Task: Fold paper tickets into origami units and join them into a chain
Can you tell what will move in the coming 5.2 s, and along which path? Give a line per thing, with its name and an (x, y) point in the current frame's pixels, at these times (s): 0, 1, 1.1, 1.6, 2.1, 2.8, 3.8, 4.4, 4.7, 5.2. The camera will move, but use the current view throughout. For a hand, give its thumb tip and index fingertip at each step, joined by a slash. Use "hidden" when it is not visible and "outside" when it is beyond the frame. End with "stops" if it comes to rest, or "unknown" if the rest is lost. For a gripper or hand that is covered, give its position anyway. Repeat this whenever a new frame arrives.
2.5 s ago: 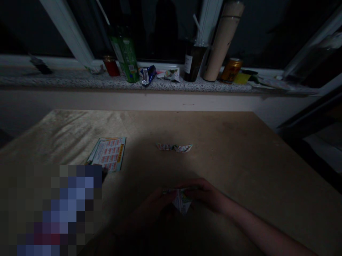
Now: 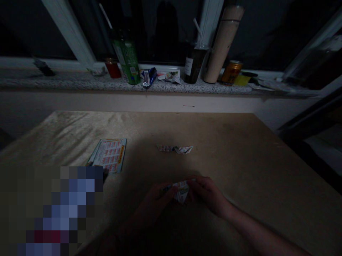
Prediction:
folded printed paper ticket: (181, 191) (183, 197) (183, 198) (181, 196) (178, 190) (178, 187) (178, 183) (178, 180) (178, 179) (176, 174)
left hand: (179, 186)/(184, 194) (177, 188)/(180, 199) (179, 189)/(179, 201) (177, 189)/(179, 193) (175, 186)/(177, 188) (173, 183)/(175, 184) (166, 176)/(171, 181) (166, 175)/(170, 178) (165, 175)/(170, 177) (168, 176)/(165, 164)
right hand: (189, 180)/(186, 194) (183, 189)/(184, 195) (182, 189)/(182, 194) (181, 189)/(181, 193) (183, 186)/(180, 187) (184, 183)/(183, 186) (191, 175)/(192, 187) (191, 175)/(187, 178) (190, 176)/(186, 179) (190, 178)/(187, 176)

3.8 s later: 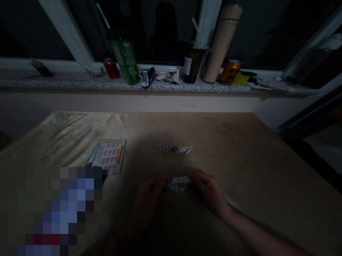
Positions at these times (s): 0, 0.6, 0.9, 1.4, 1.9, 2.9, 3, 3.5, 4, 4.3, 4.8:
folded printed paper ticket: (178, 183) (178, 180) (178, 179) (175, 174) (176, 177) (181, 183) (181, 183) (183, 183) (181, 182) (178, 182) (177, 185)
left hand: (165, 176)/(171, 181) (165, 175)/(170, 178) (164, 175)/(170, 177) (167, 176)/(165, 164) (174, 179)/(176, 179) (178, 187)/(180, 200) (177, 186)/(179, 202) (179, 189)/(179, 203) (174, 183)/(179, 198) (178, 185)/(180, 186) (178, 186)/(178, 192)
right hand: (190, 175)/(191, 187) (191, 175)/(186, 178) (190, 176)/(186, 179) (190, 178)/(186, 176) (188, 182)/(185, 180) (185, 186)/(187, 199) (185, 186)/(185, 198) (184, 187)/(183, 196) (186, 181)/(186, 196) (185, 183)/(184, 197) (191, 174)/(191, 200)

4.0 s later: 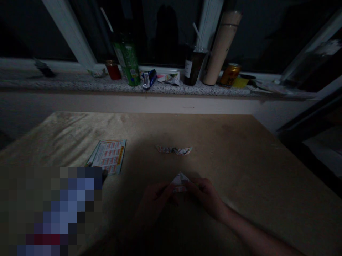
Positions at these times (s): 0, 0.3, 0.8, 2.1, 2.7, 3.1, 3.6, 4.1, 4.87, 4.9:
folded printed paper ticket: (180, 183) (178, 183) (176, 186) (177, 187) (179, 183) (179, 182) (178, 180) (179, 183) (185, 193) (186, 194)
left hand: (174, 184)/(178, 199) (177, 186)/(179, 187) (177, 187)/(178, 193) (177, 192)/(178, 197) (174, 183)/(177, 186) (173, 183)/(176, 188) (170, 180)/(175, 184) (171, 180)/(174, 186) (175, 186)/(177, 197) (175, 187)/(177, 197)
right hand: (185, 182)/(186, 197) (184, 184)/(184, 198) (190, 175)/(190, 201) (181, 197)/(188, 208) (185, 189)/(195, 201) (185, 187)/(193, 202) (186, 186)/(192, 200) (179, 208)/(182, 204) (183, 188)/(180, 184) (183, 189)/(179, 183)

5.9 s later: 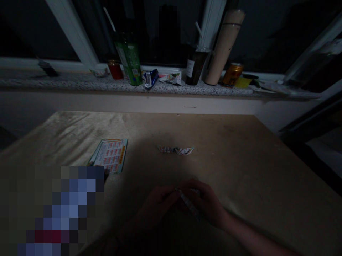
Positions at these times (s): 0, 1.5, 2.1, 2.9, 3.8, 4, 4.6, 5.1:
left hand: (180, 191)/(184, 203) (175, 192)/(177, 206) (178, 194)/(181, 204) (178, 195)/(180, 203) (175, 190)/(177, 201) (178, 189)/(180, 200) (173, 187)/(177, 196) (176, 188)/(179, 198)
right hand: (185, 190)/(179, 191) (183, 194)/(182, 192) (181, 194)/(181, 201) (182, 192)/(183, 199) (180, 191)/(180, 197) (180, 191)/(180, 200) (181, 191)/(182, 198) (181, 191)/(180, 195)

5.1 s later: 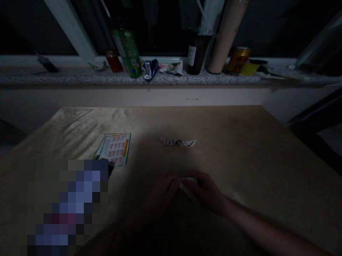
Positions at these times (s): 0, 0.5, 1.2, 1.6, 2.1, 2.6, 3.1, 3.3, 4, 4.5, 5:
folded printed paper ticket: (188, 187) (186, 185) (185, 176) (186, 175) (188, 174) (187, 172) (184, 174) (182, 173) (175, 168) (180, 172) (182, 176)
left hand: (178, 179)/(182, 188) (174, 176)/(177, 183) (184, 186)/(184, 173) (185, 186)/(185, 166) (186, 191)/(186, 168) (184, 182)/(185, 166) (180, 173)/(186, 175) (179, 171)/(184, 178) (184, 176)/(183, 170) (185, 181)/(185, 179) (181, 176)/(183, 188)
right hand: (183, 181)/(183, 186) (189, 174)/(188, 169) (190, 171)/(189, 168) (188, 176)/(185, 170) (186, 182)/(185, 167) (189, 177)/(187, 163) (191, 175)/(186, 163) (191, 176)/(185, 167) (189, 183)/(177, 174) (186, 172)/(184, 177) (187, 173)/(185, 178)

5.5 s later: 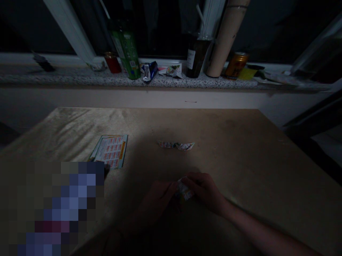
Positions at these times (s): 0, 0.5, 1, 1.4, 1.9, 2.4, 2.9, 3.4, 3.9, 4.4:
folded printed paper ticket: (184, 189) (185, 194) (181, 186) (180, 184) (179, 180) (181, 180) (182, 183) (181, 183) (181, 185) (179, 183)
left hand: (178, 182)/(182, 201) (180, 184)/(185, 191) (174, 179)/(179, 185) (184, 191)/(184, 194) (172, 176)/(177, 197) (173, 177)/(172, 195) (174, 178)/(173, 197) (171, 178)/(170, 200) (173, 177)/(175, 188) (173, 175)/(176, 191)
right hand: (183, 179)/(181, 189) (183, 180)/(188, 189) (184, 177)/(188, 185) (184, 177)/(188, 185) (183, 181)/(186, 192) (178, 192)/(183, 204) (177, 200)/(179, 210) (177, 204)/(174, 208) (177, 205)/(173, 204) (186, 176)/(181, 170)

